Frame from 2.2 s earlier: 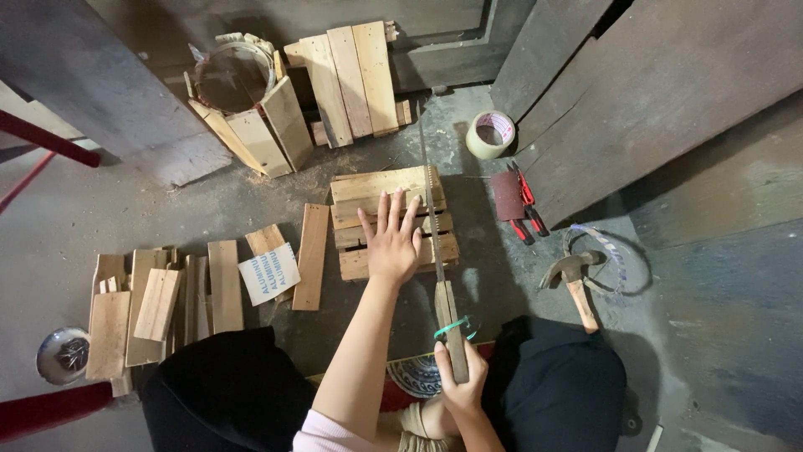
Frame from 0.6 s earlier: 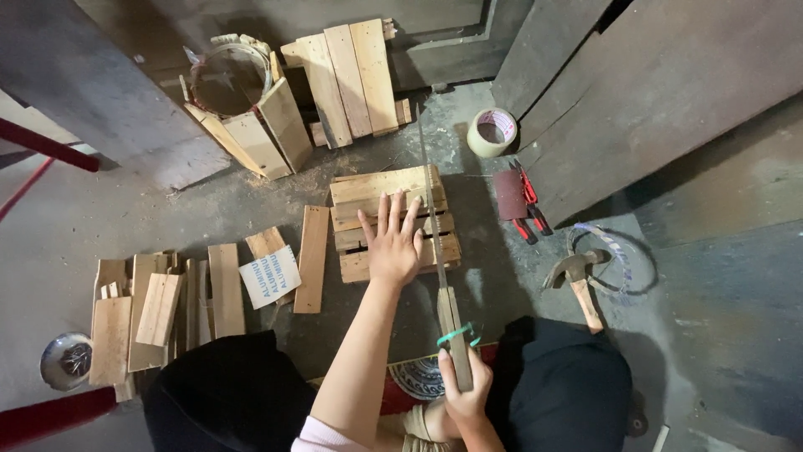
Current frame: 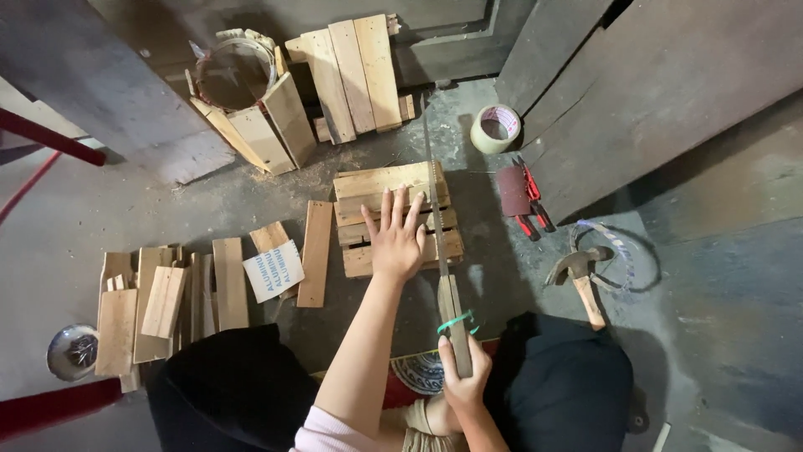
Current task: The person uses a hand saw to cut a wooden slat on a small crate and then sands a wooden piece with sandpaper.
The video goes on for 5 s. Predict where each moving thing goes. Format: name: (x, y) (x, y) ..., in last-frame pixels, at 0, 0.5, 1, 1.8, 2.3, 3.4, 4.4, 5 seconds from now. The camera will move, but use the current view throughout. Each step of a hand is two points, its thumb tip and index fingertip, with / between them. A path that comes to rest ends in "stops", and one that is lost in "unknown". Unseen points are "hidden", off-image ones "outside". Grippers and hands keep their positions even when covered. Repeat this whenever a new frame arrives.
right hand: (444, 343)/(446, 337) (442, 354)/(442, 355) (443, 357)/(444, 365) (442, 346)/(444, 351) (443, 344)/(443, 347) (443, 346)/(446, 354) (451, 344)/(452, 342) (448, 345)/(446, 343)

